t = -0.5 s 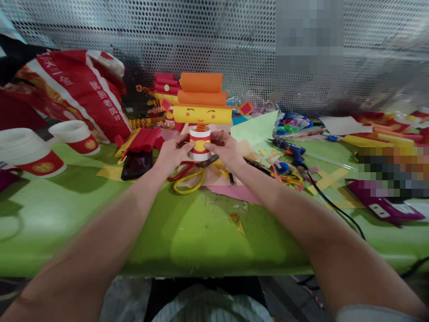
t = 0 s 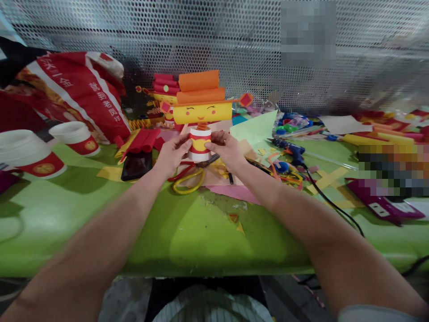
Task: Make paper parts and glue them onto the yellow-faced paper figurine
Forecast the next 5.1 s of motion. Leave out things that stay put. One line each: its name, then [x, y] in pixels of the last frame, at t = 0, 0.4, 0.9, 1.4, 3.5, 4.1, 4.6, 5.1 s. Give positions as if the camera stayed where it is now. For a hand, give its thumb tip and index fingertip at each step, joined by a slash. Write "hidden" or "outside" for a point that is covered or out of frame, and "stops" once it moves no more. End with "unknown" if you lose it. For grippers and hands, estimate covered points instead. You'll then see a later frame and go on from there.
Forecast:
yellow-faced paper cup figurine: [201, 116] [202, 117] [203, 116] [191, 111] [188, 110] [200, 112] [189, 107] [202, 115]
yellow paper ingot cutout: [200, 144] [200, 144] [200, 141] [211, 133] hidden hidden hidden hidden
blue hot glue gun: [290, 149] [290, 149] [290, 149] [290, 149] [317, 129] [266, 141] [261, 143] [255, 150]
left hand: [194, 140]/[192, 136] [194, 138]/[195, 135] [202, 148]/[194, 134] [200, 149]/[191, 134] [207, 152]/[195, 136] [212, 157]/[198, 135] [203, 152]/[190, 136] [213, 158]/[200, 141]
right hand: [203, 144]/[210, 137] [204, 143]/[211, 137] [204, 141]/[213, 142] [213, 131]/[222, 138] [301, 135]/[312, 137] [243, 161]/[250, 162] [245, 155]/[250, 162] [241, 161]/[243, 164]

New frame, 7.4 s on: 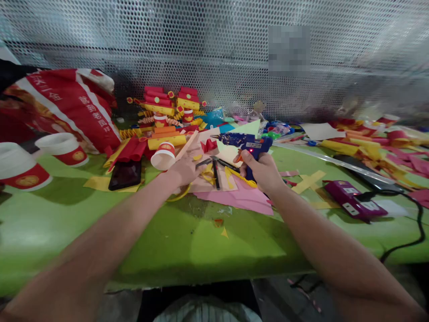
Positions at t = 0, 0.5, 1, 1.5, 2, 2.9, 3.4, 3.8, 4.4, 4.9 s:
yellow paper ingot cutout: hidden [228, 160] [226, 167] [206, 158] [202, 152] [201, 149] [198, 144] [196, 142] [204, 151] [206, 153]
blue hot glue gun: [247, 145] [252, 142] [248, 147] [254, 144] [245, 152] [241, 155] [240, 156] [239, 157] [245, 153] [248, 150]
left hand: [205, 165]/[211, 158] [221, 166]/[224, 165] [222, 171]/[218, 172] [203, 162]/[201, 164] [197, 157]/[198, 158] [198, 156]/[199, 158] [196, 151]/[194, 152] [195, 149]/[192, 152] [202, 157]/[200, 159] [203, 160]/[201, 161]
right hand: [241, 150]/[238, 163] [232, 157]/[235, 155] [228, 164]/[229, 164] [244, 149]/[242, 161] [232, 159]/[235, 163] [227, 164]/[230, 163] [227, 165]/[231, 166] [227, 165]/[232, 168] [231, 161]/[232, 163] [233, 157]/[237, 162]

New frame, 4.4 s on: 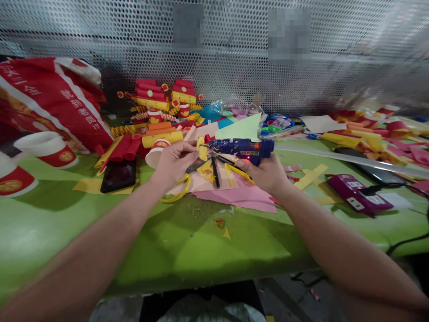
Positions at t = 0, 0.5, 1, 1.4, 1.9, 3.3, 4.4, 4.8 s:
yellow paper ingot cutout: [202, 148] [204, 151] [203, 149] [198, 142] [199, 144] [198, 141] [206, 150] [211, 155]
blue hot glue gun: [246, 149] [249, 145] [246, 150] [244, 152] [247, 151] [243, 152] [273, 155] [273, 155]
left hand: [200, 155]/[197, 157] [201, 158]/[199, 159] [198, 156]/[197, 158] [198, 150]/[193, 154] [197, 153]/[194, 154] [200, 150]/[195, 152] [196, 158]/[198, 165] [202, 164]/[200, 166]
right hand: [231, 158]/[232, 160] [233, 154]/[238, 159] [232, 159]/[231, 160] [230, 162]/[232, 161] [231, 161]/[232, 159] [230, 164]/[233, 164] [270, 141]/[274, 151] [218, 154]/[227, 165]

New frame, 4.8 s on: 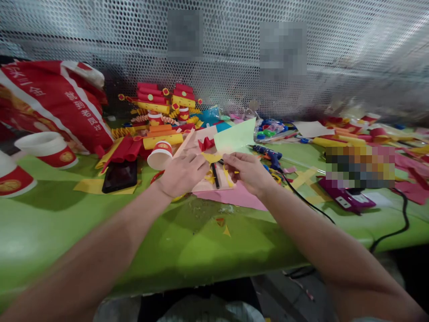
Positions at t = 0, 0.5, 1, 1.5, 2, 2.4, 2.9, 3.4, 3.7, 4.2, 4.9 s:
yellow-faced paper cup figurine: [162, 141] [162, 141] [162, 141] [166, 143] [194, 117] [222, 131] [228, 135] [227, 133] [229, 134] [229, 133] [227, 129]
yellow paper ingot cutout: [212, 157] [215, 161] [227, 151] [229, 148] [225, 151] [217, 160] stops
left hand: [204, 165]/[201, 167] [204, 168]/[204, 173] [167, 135]/[158, 133] [173, 153]/[163, 160] [194, 154]/[187, 144] [214, 170]/[203, 152] [221, 174]/[208, 152] [224, 176]/[211, 151] [219, 158]/[220, 151] [217, 158]/[215, 151] [215, 157]/[213, 147]
right hand: [219, 155]/[228, 166] [221, 163]/[226, 168] [230, 155]/[236, 160] [233, 154]/[237, 157] [231, 157]/[237, 161] [227, 167]/[230, 168] [224, 167]/[228, 167] [229, 163]/[231, 166] [227, 163]/[230, 166] [226, 163]/[230, 164] [224, 159]/[229, 160]

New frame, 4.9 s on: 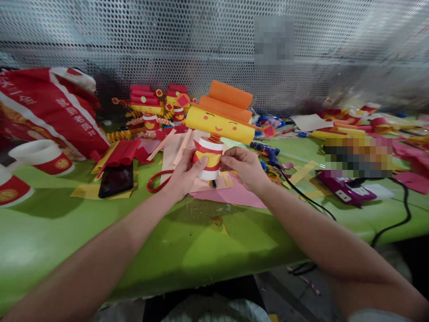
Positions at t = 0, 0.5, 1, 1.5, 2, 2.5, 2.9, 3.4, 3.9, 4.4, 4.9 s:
yellow-faced paper cup figurine: [219, 129] [220, 127] [219, 131] [218, 134] [213, 137] [215, 136] [215, 136] [216, 134] [216, 135] stops
yellow paper ingot cutout: [209, 159] [210, 161] [210, 164] [212, 168] [209, 170] [210, 171] [211, 170] [211, 167] [210, 168] stops
left hand: [208, 157]/[207, 147] [210, 158]/[207, 148] [206, 156]/[206, 155] [204, 158]/[206, 158] [213, 165]/[208, 157] [210, 163]/[211, 157] [212, 166]/[212, 156] [215, 171]/[213, 153] [218, 179]/[210, 151] [223, 181]/[211, 154] [227, 184]/[214, 154]
right hand: [218, 159]/[223, 160] [214, 160]/[211, 149] [214, 163]/[214, 153] [215, 167]/[213, 153] [209, 171]/[211, 157] [214, 169]/[213, 156] [215, 168]/[214, 155] [216, 167]/[215, 155] [218, 163]/[211, 152] [210, 167]/[213, 154] [207, 168]/[212, 155]

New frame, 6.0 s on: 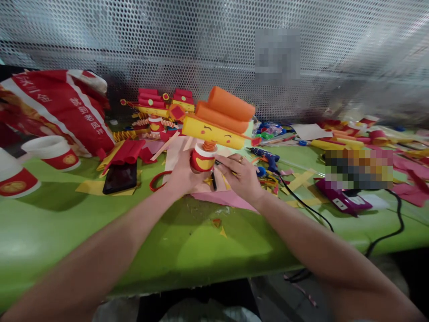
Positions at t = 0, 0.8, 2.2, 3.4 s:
yellow-faced paper cup figurine: [214, 134] hidden [169, 122] [167, 130]
yellow paper ingot cutout: [203, 164] [214, 172] [173, 146] [169, 151]
right hand: [222, 165]/[212, 160] [224, 163]/[219, 165] [231, 164]/[234, 170] [243, 160]/[240, 161]

